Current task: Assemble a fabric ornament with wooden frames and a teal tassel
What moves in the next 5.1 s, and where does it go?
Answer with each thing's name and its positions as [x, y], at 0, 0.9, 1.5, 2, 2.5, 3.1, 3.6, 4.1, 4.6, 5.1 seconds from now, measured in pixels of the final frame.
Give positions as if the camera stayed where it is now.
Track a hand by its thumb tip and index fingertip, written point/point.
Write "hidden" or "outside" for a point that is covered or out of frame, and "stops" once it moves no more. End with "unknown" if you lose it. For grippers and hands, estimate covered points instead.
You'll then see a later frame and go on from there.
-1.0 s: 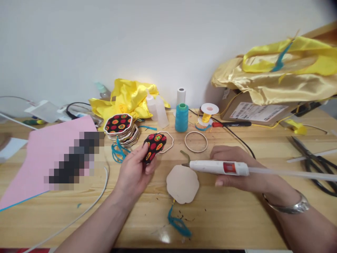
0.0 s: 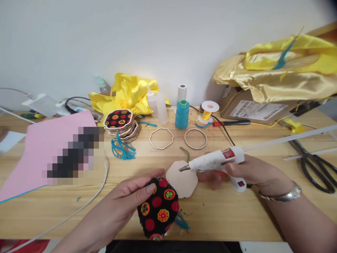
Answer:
white hot glue gun: [219, 161] [210, 142] [227, 152] [242, 147] [247, 146] stops
black patterned fabric piece: [158, 208] [149, 138] [147, 136] [150, 142] [135, 155] [133, 169] [159, 170] [162, 175] [176, 181] [175, 182]
translucent glue squeeze bottle: [162, 108] [162, 108] [162, 108] [162, 108] [162, 108] [155, 104] [177, 140] [200, 150] [197, 134] [192, 137]
left hand: [156, 183]/[165, 172] [143, 136]/[147, 130] [144, 140]/[141, 134] [148, 144]/[143, 141] [144, 145]/[139, 154] [140, 144]/[135, 161] [176, 165]/[178, 154] [175, 177]/[177, 173] [183, 192]/[180, 183] [184, 190]/[180, 181]
right hand: [225, 168]/[213, 179] [204, 151]/[207, 156] [232, 150]/[228, 149] [252, 145]/[239, 140] [164, 130]/[163, 114] [155, 111]/[155, 107] [193, 140]/[185, 119] [198, 148]/[187, 139] [182, 141]/[186, 136] [179, 143]/[184, 142]

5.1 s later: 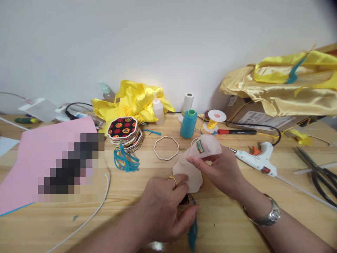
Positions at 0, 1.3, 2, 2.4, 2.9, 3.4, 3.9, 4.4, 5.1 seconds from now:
black patterned fabric piece: [184, 200] [184, 200] [184, 199] [184, 199] [184, 199] [185, 199] [184, 199] [183, 198] [156, 168]
translucent glue squeeze bottle: [203, 150] [208, 147] [206, 150] [211, 147] [204, 150] [204, 151] [212, 148] [218, 158] [211, 155]
left hand: [196, 210]/[189, 199] [195, 207]/[189, 196] [195, 207]/[190, 196] [196, 207]/[190, 195] [196, 206]/[190, 196] [195, 208]/[190, 195] [195, 206]/[191, 193] [194, 204]/[191, 192] [164, 163]/[166, 166]
right hand: [190, 156]/[194, 155] [197, 155]/[201, 154] [194, 157]/[198, 155] [199, 155]/[204, 155] [192, 157]/[197, 157] [192, 157]/[198, 158] [200, 154]/[205, 156] [206, 167]/[213, 165] [196, 164]/[206, 164]

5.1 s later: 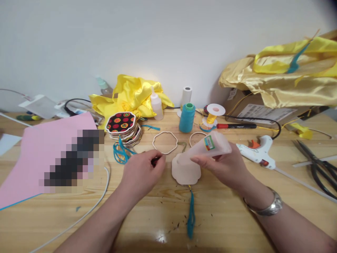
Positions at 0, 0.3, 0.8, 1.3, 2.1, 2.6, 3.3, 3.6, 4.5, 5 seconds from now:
black patterned fabric piece: [155, 162] [158, 165] [160, 168] [160, 168] [162, 171] [162, 173] stops
translucent glue squeeze bottle: [207, 148] [200, 154] [198, 158] [199, 156] [207, 159] [206, 162] [219, 150] [221, 149] [210, 153] [208, 154]
left hand: [162, 157]/[164, 160] [166, 164]/[167, 167] [168, 166]/[169, 173] [169, 165]/[169, 173] [173, 175]/[169, 177] stops
right hand: [193, 156]/[203, 156] [185, 162]/[197, 162] [183, 170]/[194, 168] [184, 166]/[195, 163] [193, 174]/[198, 167] [193, 179]/[200, 172] [208, 165]/[212, 158] [210, 166]/[213, 159] [197, 164]/[205, 160] [195, 167]/[205, 162]

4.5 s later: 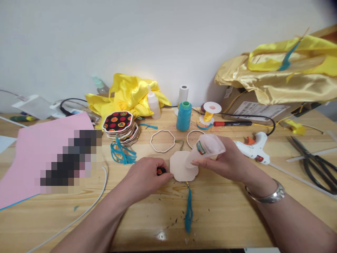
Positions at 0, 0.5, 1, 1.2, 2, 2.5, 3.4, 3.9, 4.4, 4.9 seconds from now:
black patterned fabric piece: [161, 171] [161, 171] [160, 171] [160, 171] [159, 165] [159, 153] [154, 148] [176, 158] [183, 158] [185, 157]
translucent glue squeeze bottle: [205, 149] [204, 151] [203, 151] [208, 148] [232, 128] [162, 107] [160, 105] [161, 110] stops
left hand: [171, 174]/[166, 177] [172, 174]/[166, 177] [171, 173]/[167, 177] [172, 173]/[167, 176] [164, 154]/[167, 149] [158, 146]/[159, 144] [152, 141]/[154, 142] [168, 152]/[172, 147] [177, 160]/[172, 167] [175, 160]/[169, 173]
right hand: [193, 161]/[202, 157] [192, 163]/[201, 158] [191, 165]/[200, 159] [196, 161]/[204, 155] [271, 133]/[229, 122] [154, 120]/[153, 110] [153, 116]/[161, 112] [183, 147]/[187, 155] [191, 150]/[196, 157] [193, 147]/[196, 156]

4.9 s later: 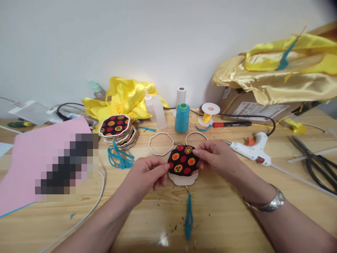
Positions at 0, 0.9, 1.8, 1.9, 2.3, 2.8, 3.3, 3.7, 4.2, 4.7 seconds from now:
black patterned fabric piece: [183, 160] [180, 158] [185, 167] stops
left hand: [174, 165]/[167, 178] [173, 161]/[171, 161] [176, 167]/[171, 176] [176, 166]/[170, 175] [174, 165]/[170, 174] [172, 165]/[169, 172] [171, 166]/[168, 173] [171, 165]/[168, 170] [179, 175]/[183, 165] [182, 182]/[182, 164]
right hand: [192, 151]/[196, 159] [191, 148]/[196, 160] [191, 158]/[194, 161] [192, 158]/[195, 160] [192, 160]/[196, 163] [194, 162]/[197, 166] [194, 163]/[198, 166] [191, 164]/[196, 155] [188, 173]/[185, 165] [191, 177]/[182, 162]

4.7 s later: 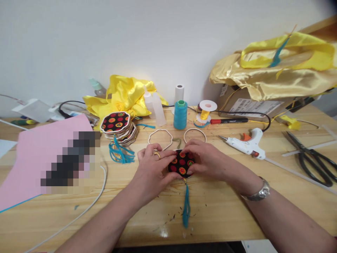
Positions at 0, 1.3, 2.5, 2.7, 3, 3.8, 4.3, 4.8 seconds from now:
left hand: [180, 174]/[180, 159] [173, 160]/[173, 144] [176, 166]/[175, 161] [175, 165]/[176, 161] [167, 157]/[176, 159] [172, 160]/[179, 149] [184, 190]/[181, 160] [183, 187]/[177, 159]
right hand: [188, 170]/[180, 157] [186, 166]/[171, 161] [186, 167]/[173, 160] [187, 168]/[174, 161] [188, 167]/[174, 160] [193, 143]/[185, 127] [185, 213]/[176, 157] [182, 207]/[176, 158]

